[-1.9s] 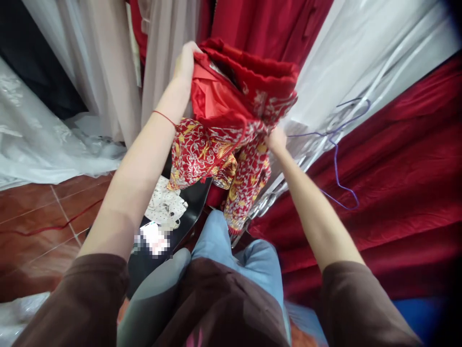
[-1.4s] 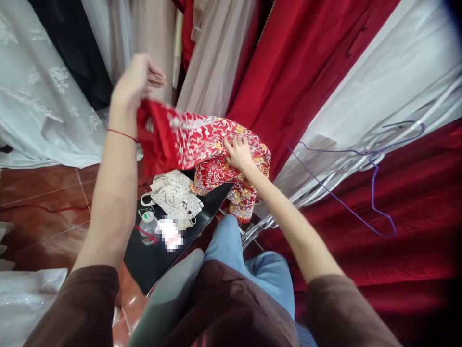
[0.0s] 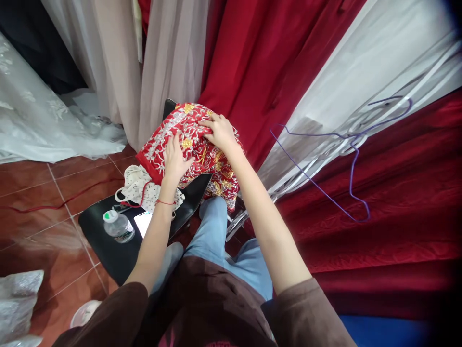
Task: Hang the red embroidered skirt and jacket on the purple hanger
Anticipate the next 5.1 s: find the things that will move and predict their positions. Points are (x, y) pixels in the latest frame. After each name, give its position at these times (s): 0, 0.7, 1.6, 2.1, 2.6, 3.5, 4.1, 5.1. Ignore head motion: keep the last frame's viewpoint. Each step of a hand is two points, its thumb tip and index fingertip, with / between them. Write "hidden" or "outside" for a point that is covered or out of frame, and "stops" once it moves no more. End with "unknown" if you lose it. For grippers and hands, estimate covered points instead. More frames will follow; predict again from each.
red embroidered skirt: (193, 147) (193, 145) (225, 107) (252, 188) (297, 208) (280, 209) (284, 205) (300, 209)
left hand: (195, 157)/(179, 133) (184, 168)/(153, 148) (223, 160)/(216, 167) (223, 169)/(214, 162) (272, 170)/(267, 159) (277, 163)/(270, 162) (274, 155)/(270, 155) (284, 156)/(287, 153)
right hand: (203, 132)/(200, 123) (209, 118)/(207, 120) (270, 84)/(273, 80) unknown

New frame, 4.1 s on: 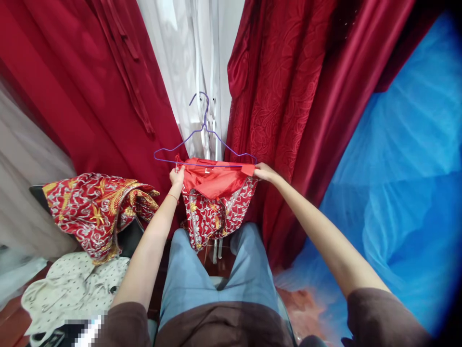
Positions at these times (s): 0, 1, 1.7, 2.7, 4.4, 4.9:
red embroidered skirt: (215, 200) (218, 197) (211, 196) (207, 193) (208, 207) (202, 210)
purple wire hanger: (205, 138) (205, 138) (193, 137) (194, 133) (198, 137) (189, 133)
left hand: (183, 167)/(182, 169) (180, 166)/(183, 162) (183, 170)/(185, 167) (154, 146)/(158, 142) (163, 148)/(175, 152) (170, 157)/(159, 137)
right hand: (248, 172)/(248, 176) (266, 173)/(261, 171) (226, 151)/(225, 146) (224, 157)/(226, 153) (215, 170)/(205, 159) (173, 156)/(170, 153)

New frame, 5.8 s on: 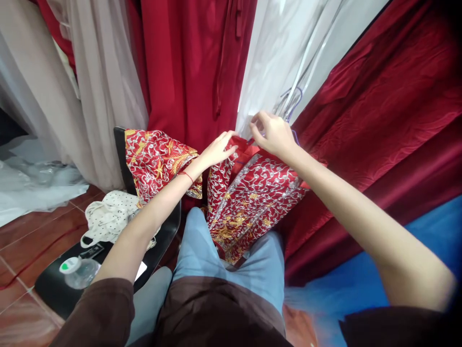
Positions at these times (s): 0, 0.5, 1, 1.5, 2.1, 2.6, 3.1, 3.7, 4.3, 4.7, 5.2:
red embroidered skirt: (249, 196) (252, 197) (258, 189) (248, 192) (256, 191) (258, 189) (256, 193) (253, 194) (254, 195) (260, 178) (258, 174)
left hand: (237, 145)/(239, 137) (231, 134)/(227, 139) (227, 118)/(231, 125) (225, 129)/(223, 131) (226, 134)/(225, 133) (225, 192)/(225, 187) (228, 190)/(225, 186) (229, 191)/(228, 190) (228, 185)/(226, 185) (241, 161)/(246, 169) (240, 175)/(246, 177)
right hand: (255, 124)/(255, 121) (316, 164)/(317, 162) (327, 147)/(321, 148) (280, 172)/(280, 163) (225, 188)/(223, 190) (225, 189)/(225, 189) (238, 163)/(235, 162) (245, 137)/(245, 133) (242, 145)/(239, 143) (240, 182)/(234, 178) (247, 188)/(241, 182)

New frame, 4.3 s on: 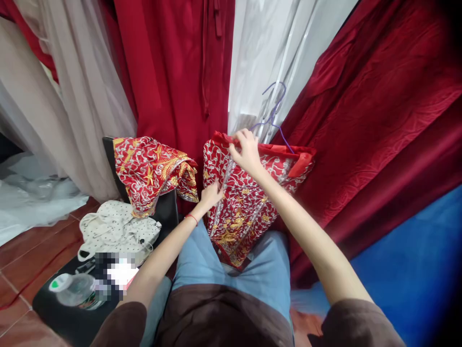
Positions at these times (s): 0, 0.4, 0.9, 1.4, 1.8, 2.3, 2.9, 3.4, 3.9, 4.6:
red embroidered skirt: (249, 196) (254, 178) (252, 174) stops
left hand: (224, 187)/(222, 188) (232, 161)/(239, 169) (233, 176)/(241, 178) (233, 176)/(234, 172) (236, 182)/(239, 180) (228, 187)/(226, 190) (225, 190)/(222, 190) (224, 192)/(219, 194) (224, 193)/(220, 194) (214, 188)/(209, 187)
right hand: (231, 145)/(228, 144) (233, 183)/(227, 179) (242, 189)/(235, 183) (238, 189)/(238, 182) (233, 193)/(232, 192) (232, 198)/(227, 196) (231, 200)/(228, 198) (230, 181)/(229, 173) (231, 189)/(234, 176) (244, 188)/(243, 189)

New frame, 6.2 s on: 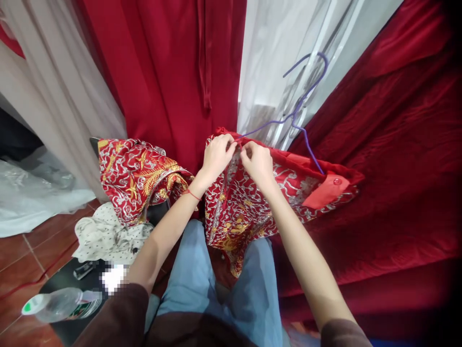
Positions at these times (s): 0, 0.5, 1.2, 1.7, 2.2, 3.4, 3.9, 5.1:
left hand: (234, 143)/(234, 147) (220, 156)/(226, 160) (241, 173)/(239, 168) (233, 152)/(229, 160) (218, 142)/(216, 144) (213, 139)/(212, 156) (218, 142)/(214, 151) (309, 180)/(316, 177)
right hand: (243, 148)/(241, 151) (249, 156)/(249, 163) (239, 165)/(233, 161) (241, 159)/(238, 159) (259, 157)/(257, 157) (262, 157)/(259, 155) (260, 170)/(256, 168) (329, 172)/(341, 195)

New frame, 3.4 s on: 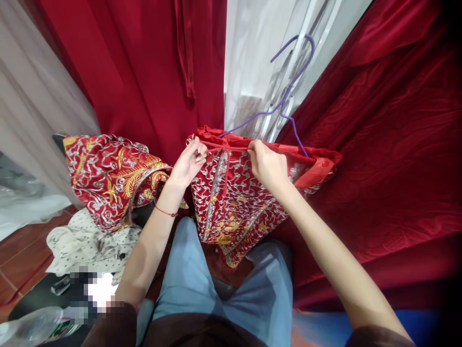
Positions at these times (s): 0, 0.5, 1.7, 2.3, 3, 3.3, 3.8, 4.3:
red and gold embroidered jacket: (115, 178) (115, 178) (115, 178) (115, 178) (99, 174) (80, 185) (117, 191) hidden
left hand: (199, 133)/(199, 152) (204, 136)/(200, 146) (297, 172)/(303, 168) (253, 158)/(254, 147) (159, 170)/(155, 157) (153, 160)/(162, 152) (103, 202)/(90, 165) (169, 232)/(188, 210)
right hand: (250, 151)/(248, 148) (249, 163)/(245, 162) (318, 163)/(327, 184) (304, 161)/(321, 168) (207, 164)/(211, 164) (159, 163)/(154, 153) (220, 140)/(210, 129) (215, 258)/(219, 212)

